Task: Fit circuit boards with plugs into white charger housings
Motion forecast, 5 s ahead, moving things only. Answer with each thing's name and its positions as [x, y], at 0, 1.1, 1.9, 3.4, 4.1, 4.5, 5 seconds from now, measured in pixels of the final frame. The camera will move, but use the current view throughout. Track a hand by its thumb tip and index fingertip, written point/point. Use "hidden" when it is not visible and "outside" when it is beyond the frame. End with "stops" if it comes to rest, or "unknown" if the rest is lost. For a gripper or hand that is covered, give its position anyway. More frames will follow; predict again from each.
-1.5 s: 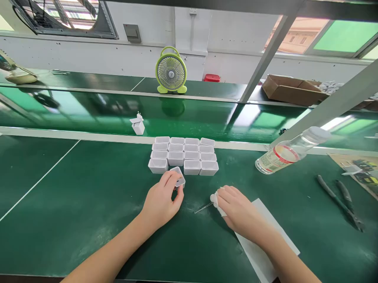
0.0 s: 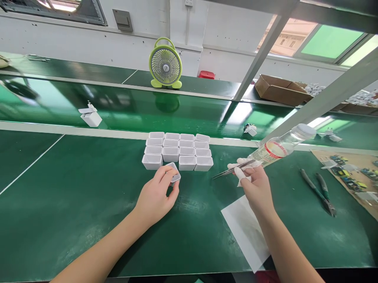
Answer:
metal tweezers: [233, 169] [234, 168] [234, 169] [233, 169] [237, 171] [212, 189] [209, 189]
right hand: [235, 169]/[238, 161] [236, 169]/[240, 160] [236, 170]/[239, 161] [236, 171]/[240, 161] [235, 179]/[233, 167] [218, 193]/[205, 192] [221, 192]/[204, 179]

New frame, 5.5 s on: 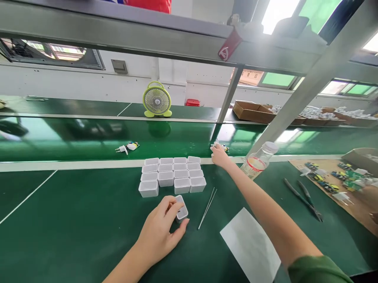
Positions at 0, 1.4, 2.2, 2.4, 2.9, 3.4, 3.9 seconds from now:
white charger housing: [181, 208] [183, 214] [188, 218] [189, 221] [190, 227] [191, 227] [188, 225]
circuit board with white plug: [220, 148] [222, 170] [222, 195] [215, 211] [205, 219] [204, 218] [199, 218]
left hand: [181, 218]/[184, 206] [184, 227]/[186, 198] [194, 234]/[184, 202] [192, 235]/[192, 209] [194, 239]/[197, 207] [193, 240]/[196, 209] [204, 252]/[196, 210]
right hand: [207, 154]/[208, 149] [223, 169]/[225, 172] [227, 205]/[221, 183] [227, 234]/[215, 195] [221, 242]/[211, 205] [217, 241]/[211, 204] [211, 244]/[207, 203]

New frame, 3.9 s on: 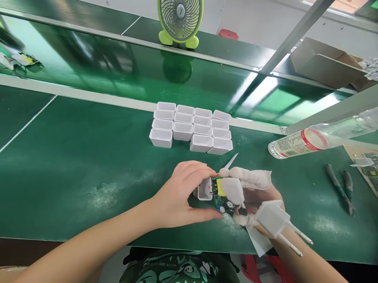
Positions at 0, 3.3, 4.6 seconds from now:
white charger housing: [204, 188] [209, 196] [211, 181]
circuit board with white plug: [245, 203] [234, 208] [206, 173]
left hand: [221, 219]/[218, 175] [212, 207]/[219, 178] [195, 179]/[209, 179]
right hand: [234, 216]/[239, 172] [223, 208]/[225, 177] [218, 188]/[221, 163]

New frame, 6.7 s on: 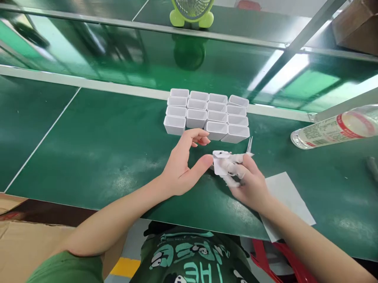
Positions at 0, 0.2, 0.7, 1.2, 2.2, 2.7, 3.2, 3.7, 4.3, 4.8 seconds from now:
white charger housing: [221, 164] [217, 162] [219, 165] [220, 160] [228, 167] [236, 174] [236, 171] [230, 167] [229, 167] [235, 167]
circuit board with white plug: [221, 163] [220, 161] [222, 162] [219, 160] [228, 154] [236, 148] [241, 146] [228, 168] [230, 169] [235, 168]
left hand: [210, 159]/[209, 137] [225, 178]/[220, 145] [228, 186]/[224, 152] [209, 162]/[216, 139] [202, 156]/[205, 128] [226, 201]/[240, 157] [221, 191]/[237, 152] [213, 174]/[224, 161] stops

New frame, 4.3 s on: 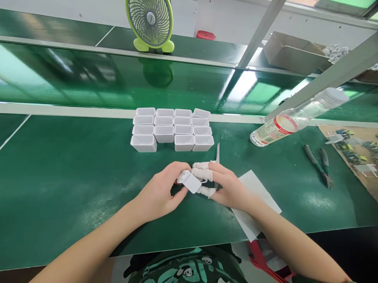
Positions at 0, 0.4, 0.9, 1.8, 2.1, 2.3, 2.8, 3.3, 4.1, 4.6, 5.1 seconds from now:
white charger housing: [194, 178] [198, 177] [198, 177] [213, 100] [176, 100] stops
circuit board with white plug: [191, 181] [194, 180] [193, 180] [218, 89] [179, 83] stops
left hand: [185, 185]/[192, 173] [185, 185]/[192, 172] [185, 186]/[191, 173] [178, 170]/[183, 151] [184, 181]/[184, 159] [187, 185]/[186, 160] [180, 184]/[183, 174] [190, 187]/[188, 189] [186, 195]/[194, 203] [183, 183]/[185, 186] [182, 179]/[181, 186]
right hand: [200, 188]/[191, 174] [204, 186]/[200, 170] [203, 186]/[207, 163] [216, 92]/[219, 92] unknown

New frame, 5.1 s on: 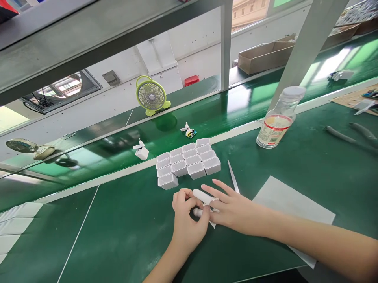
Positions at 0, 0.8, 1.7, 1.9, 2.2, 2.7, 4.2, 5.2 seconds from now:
white charger housing: [197, 171] [197, 171] [197, 171] [197, 171] [197, 171] [197, 171] [197, 171] [202, 192]
circuit board with white plug: [341, 75] [341, 75] [341, 75] [341, 75] [341, 75] [341, 75] [341, 75] [225, 118]
left hand: [203, 204]/[205, 211] [205, 210]/[207, 207] [205, 210]/[203, 216] [205, 205]/[207, 201] [207, 209]/[213, 209] [208, 209]/[213, 210] [203, 208]/[209, 207] [203, 198]/[198, 182]
right hand: [217, 216]/[209, 216] [219, 209]/[203, 203] [216, 202]/[199, 197] [215, 207]/[205, 204] [214, 212]/[206, 207] [213, 212]/[205, 206] [216, 210]/[209, 208] [223, 122]/[225, 116]

